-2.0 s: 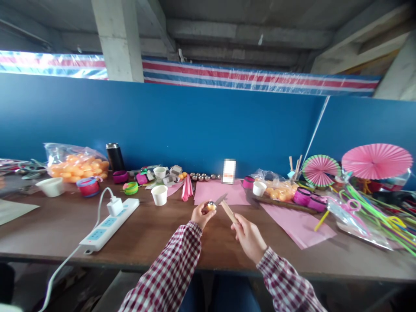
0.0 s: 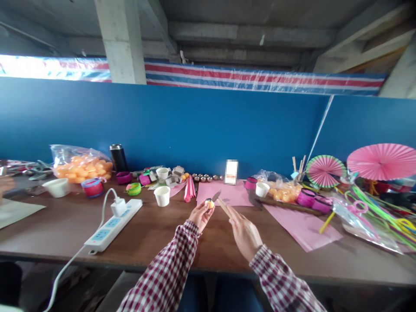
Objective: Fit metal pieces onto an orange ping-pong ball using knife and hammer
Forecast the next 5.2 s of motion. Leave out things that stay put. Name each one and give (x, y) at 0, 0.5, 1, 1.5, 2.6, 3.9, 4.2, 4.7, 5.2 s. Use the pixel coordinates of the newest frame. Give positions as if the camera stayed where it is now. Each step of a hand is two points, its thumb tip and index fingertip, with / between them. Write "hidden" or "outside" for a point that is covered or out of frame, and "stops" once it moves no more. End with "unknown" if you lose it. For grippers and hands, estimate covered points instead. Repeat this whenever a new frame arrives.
orange ping-pong ball studded with metal tacks: (209, 204) (209, 204) (211, 197) (211, 192) (216, 189) (214, 187) stops
small hammer with light wooden handle: (228, 212) (229, 208) (230, 197) (229, 190) (232, 189) (238, 186) stops
left hand: (209, 204)/(209, 201) (210, 205)/(208, 199) (210, 197)/(209, 193) (210, 192)/(209, 189) (213, 189)/(212, 187) (213, 187)/(214, 184) stops
right hand: (234, 219)/(229, 204) (234, 217)/(228, 202) (236, 204)/(231, 195) (235, 196)/(232, 190) (238, 192)/(234, 187) (242, 190)/(239, 183) stops

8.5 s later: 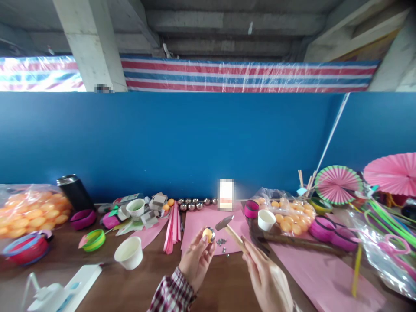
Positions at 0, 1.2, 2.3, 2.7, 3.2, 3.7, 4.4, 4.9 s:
left hand: (207, 238)/(205, 229) (206, 239)/(205, 234) (209, 238)/(208, 230) (210, 239)/(208, 229) (210, 240)/(208, 231) (211, 242)/(207, 230) (215, 243)/(211, 229) (210, 239)/(210, 232)

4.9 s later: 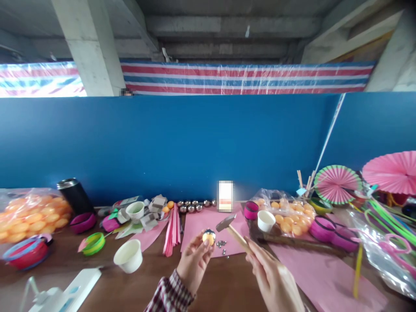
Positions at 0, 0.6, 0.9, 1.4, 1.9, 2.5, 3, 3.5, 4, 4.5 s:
orange ping-pong ball studded with metal tacks: (209, 237) (207, 239) (207, 240) (209, 238) (209, 238) (208, 237) (206, 236) (206, 237) (198, 244) (202, 255)
small hammer with light wooden handle: (246, 246) (242, 250) (243, 251) (241, 253) (241, 252) (239, 253) (242, 251) (241, 256) (276, 284) (279, 279)
left hand: (209, 241)/(209, 233) (203, 241)/(204, 237) (203, 241)/(205, 238) (204, 240)/(206, 236) (205, 240)/(207, 237) (204, 239)/(206, 235) (203, 238)/(207, 234) (202, 238)/(205, 238) (196, 244)/(199, 242) (197, 258)/(202, 255)
right hand: (255, 258)/(247, 239) (253, 260)/(244, 244) (254, 261)/(245, 245) (251, 263)/(243, 246) (251, 262)/(243, 243) (250, 262)/(242, 244) (249, 262)/(242, 244) (250, 264)/(242, 247) (266, 279)/(257, 267) (269, 277)/(260, 268)

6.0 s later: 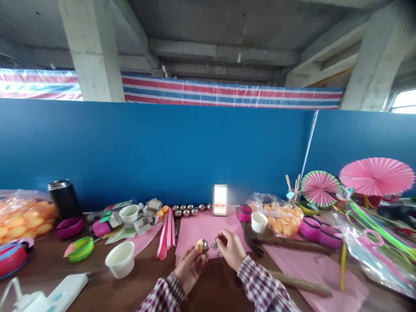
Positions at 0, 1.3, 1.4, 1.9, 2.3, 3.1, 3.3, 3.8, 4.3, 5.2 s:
left hand: (201, 246)/(201, 244) (198, 251)/(197, 247) (198, 251)/(198, 247) (199, 252)/(199, 245) (201, 251)/(200, 240) (205, 254)/(204, 242) (206, 255)/(204, 243) stops
right hand: (219, 239)/(217, 242) (216, 247)/(215, 251) (216, 247)/(215, 250) (215, 246)/(214, 251) (213, 248)/(212, 250) (212, 250)/(212, 255) (212, 250)/(212, 255) (211, 251)/(211, 256) stops

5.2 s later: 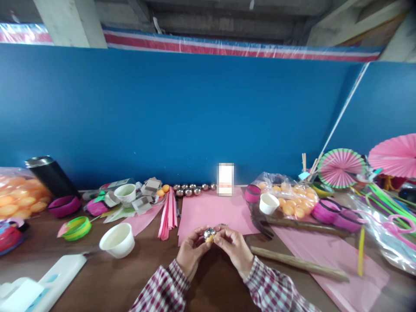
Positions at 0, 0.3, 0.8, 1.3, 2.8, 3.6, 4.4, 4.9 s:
right hand: (215, 237)/(213, 241) (216, 237)/(214, 241) (215, 238)/(214, 243) (217, 236)/(216, 243) (216, 237)/(216, 243) (217, 238)/(217, 243) (217, 239)/(214, 229) (216, 237)/(215, 231)

